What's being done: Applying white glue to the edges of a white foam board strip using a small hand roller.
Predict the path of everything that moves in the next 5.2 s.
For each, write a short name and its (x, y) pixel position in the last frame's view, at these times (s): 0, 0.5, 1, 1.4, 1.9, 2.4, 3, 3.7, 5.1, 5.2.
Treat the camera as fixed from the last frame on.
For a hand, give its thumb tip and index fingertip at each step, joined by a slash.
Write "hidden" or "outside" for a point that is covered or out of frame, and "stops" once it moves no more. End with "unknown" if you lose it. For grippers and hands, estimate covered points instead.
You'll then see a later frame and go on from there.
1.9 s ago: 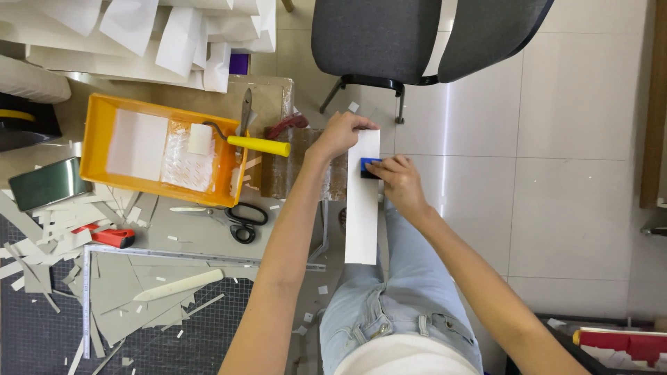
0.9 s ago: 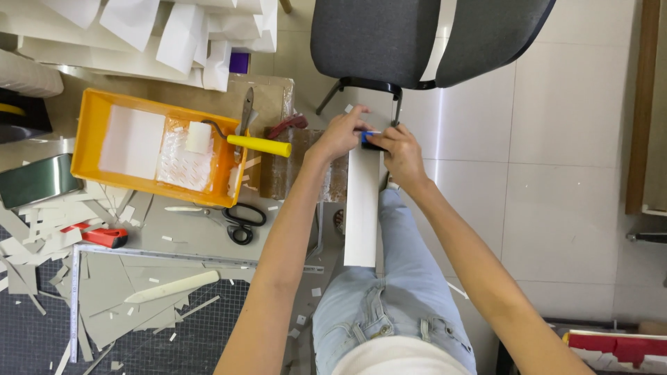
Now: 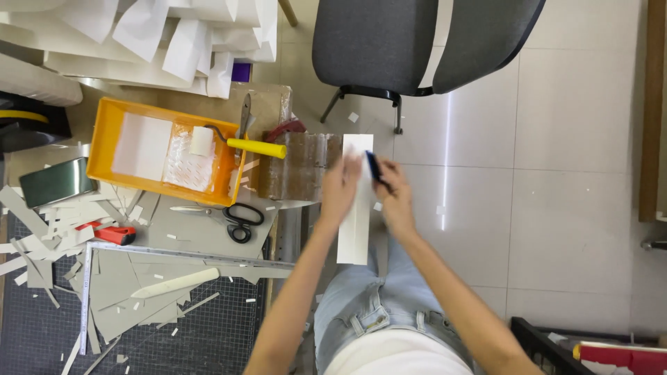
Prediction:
white paper-covered box: (355, 200) (353, 199) (364, 195) (362, 196) (366, 196) (360, 196) (364, 192) (366, 147) (361, 137) (362, 135)
blue squeegee with black felt edge: (374, 169) (366, 165) (373, 147) (361, 145) (347, 137) (348, 176) (347, 162) (349, 134) (350, 212) (357, 201)
left hand: (359, 164)/(357, 158) (367, 168)/(368, 142) (372, 155)/(374, 123) (362, 153)/(352, 125) (354, 145)/(335, 125) (352, 186)/(335, 164) (354, 171)/(331, 148) (354, 143)/(335, 119) (355, 213)/(326, 199) (359, 197)/(332, 184)
right hand: (375, 184)/(373, 160) (360, 189)/(366, 167) (361, 188)/(371, 162) (362, 190)/(371, 160) (367, 185)/(372, 160) (359, 181)/(371, 161) (363, 266)/(359, 198) (368, 224)/(361, 153) (371, 207)/(364, 161) (371, 208)/(357, 180)

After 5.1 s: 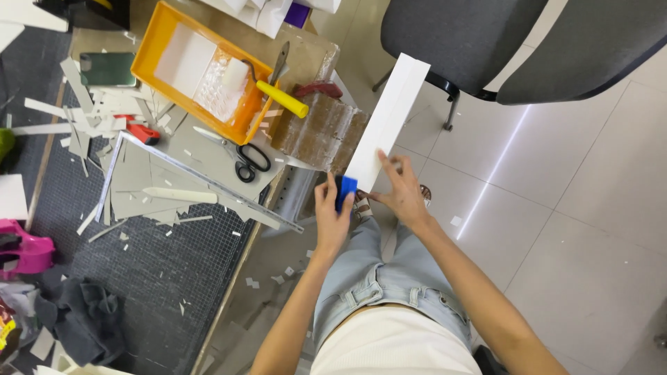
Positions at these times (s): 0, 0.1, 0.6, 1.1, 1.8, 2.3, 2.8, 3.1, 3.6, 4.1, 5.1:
white paper-covered box: (387, 124) (388, 123) (386, 124) (378, 122) (383, 124) (379, 127) (382, 129) (382, 128) (365, 164) (359, 182) (362, 182)
blue squeegee with black felt edge: (346, 193) (357, 185) (412, 153) (374, 176) (374, 169) (384, 139) (381, 159) (412, 96) (365, 201) (371, 194) (389, 117)
left hand: (350, 196)/(329, 172) (359, 183)/(340, 160) (375, 194)/(365, 162) (373, 188)/(332, 154) (373, 191)/(330, 154) (371, 191)/(332, 158) (371, 193)/(350, 160) (369, 194)/(348, 161) (363, 149)/(369, 134) (390, 128)/(398, 125) (375, 119)/(396, 88)
right hand: (370, 196)/(379, 150) (370, 197)/(366, 165) (413, 144)/(399, 144) (376, 180)/(365, 169) (376, 174)/(368, 165) (392, 144)/(380, 133) (389, 169)/(379, 158) (418, 104)/(410, 87) (361, 172)/(375, 169) (369, 200)/(381, 178) (394, 117)/(391, 110)

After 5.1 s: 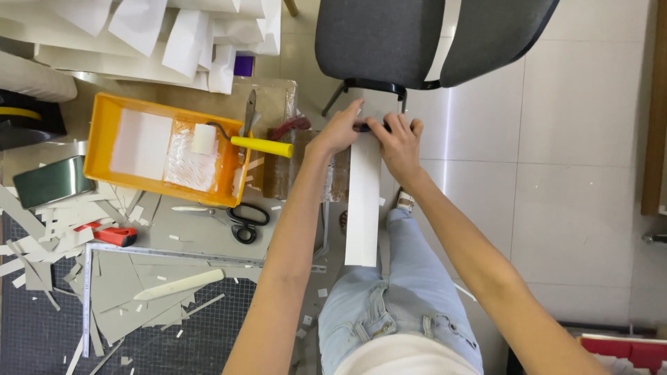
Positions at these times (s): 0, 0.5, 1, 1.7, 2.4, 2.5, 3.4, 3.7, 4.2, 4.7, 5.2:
white paper-covered box: (364, 198) (363, 200) (366, 200) (370, 200) (366, 189) (365, 194) (371, 146) (370, 145) stops
blue squeegee with black felt edge: (370, 127) (394, 118) (376, 131) (378, 126) (394, 158) (393, 155) (395, 191) (394, 191) (396, 188) (393, 179) (393, 187)
left hand: (354, 134)/(364, 101) (363, 140)/(360, 101) (374, 150)/(356, 89) (374, 148)/(346, 95) (362, 263)/(386, 213) (356, 269)/(388, 217) (374, 217)/(378, 161) (370, 217)/(373, 160) stops
right hand: (375, 126)/(369, 121) (387, 123)/(397, 104) (373, 123)/(374, 124) (375, 121)/(377, 120) (395, 144)/(394, 150) (393, 141)/(392, 149) (382, 198)/(389, 185) (382, 197)/(389, 185) (387, 191)/(391, 183) (388, 181)/(393, 172) (387, 191)/(390, 181)

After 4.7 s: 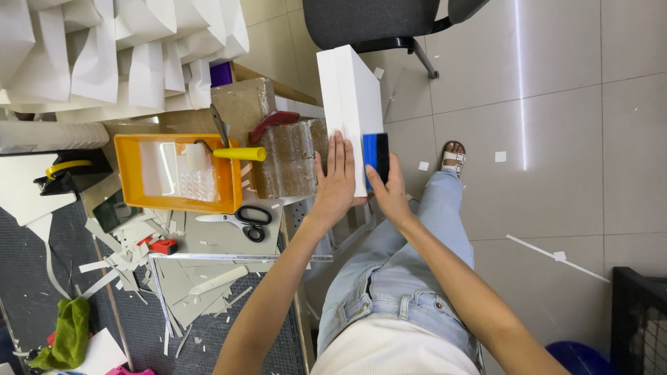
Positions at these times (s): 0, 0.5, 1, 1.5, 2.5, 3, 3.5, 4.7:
blue squeegee with black felt edge: (375, 159) (380, 168) (379, 167) (373, 158) (368, 102) (358, 59) (360, 32) (368, 18)
left hand: (367, 202)/(350, 141) (367, 200)/(350, 140) (366, 200)/(349, 139) (366, 200)/(348, 140) (369, 197)/(349, 140) (367, 202)/(358, 144) (372, 201)/(363, 144) (367, 202)/(361, 139)
right hand: (368, 164)/(375, 152) (372, 174)/(376, 162) (370, 173)/(376, 161) (366, 163)/(374, 147) (360, 108)/(368, 92) (347, 66)/(355, 47) (352, 42)/(361, 21) (371, 19)/outside

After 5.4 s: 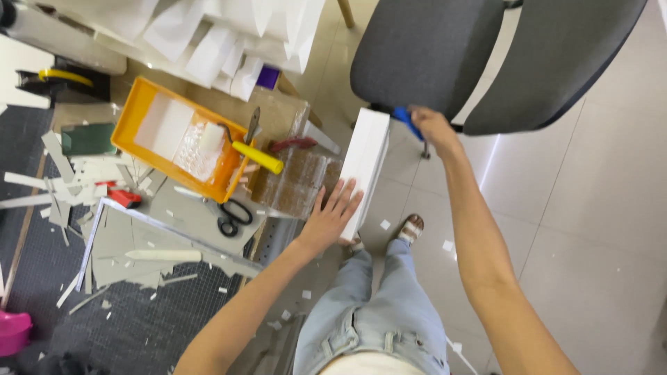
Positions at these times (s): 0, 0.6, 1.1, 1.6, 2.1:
blue squeegee with black felt edge: (409, 122) (382, 234) (367, 188) (357, 219) (358, 222)
left hand: (348, 244)/(364, 193) (347, 242)/(353, 190) (356, 244)/(346, 188) (356, 242)/(344, 187) (351, 223)/(341, 187)
right hand: (411, 111)/(409, 110) (373, 240)/(378, 230) (373, 195)/(364, 177) (366, 225)/(355, 210) (365, 229)/(353, 218)

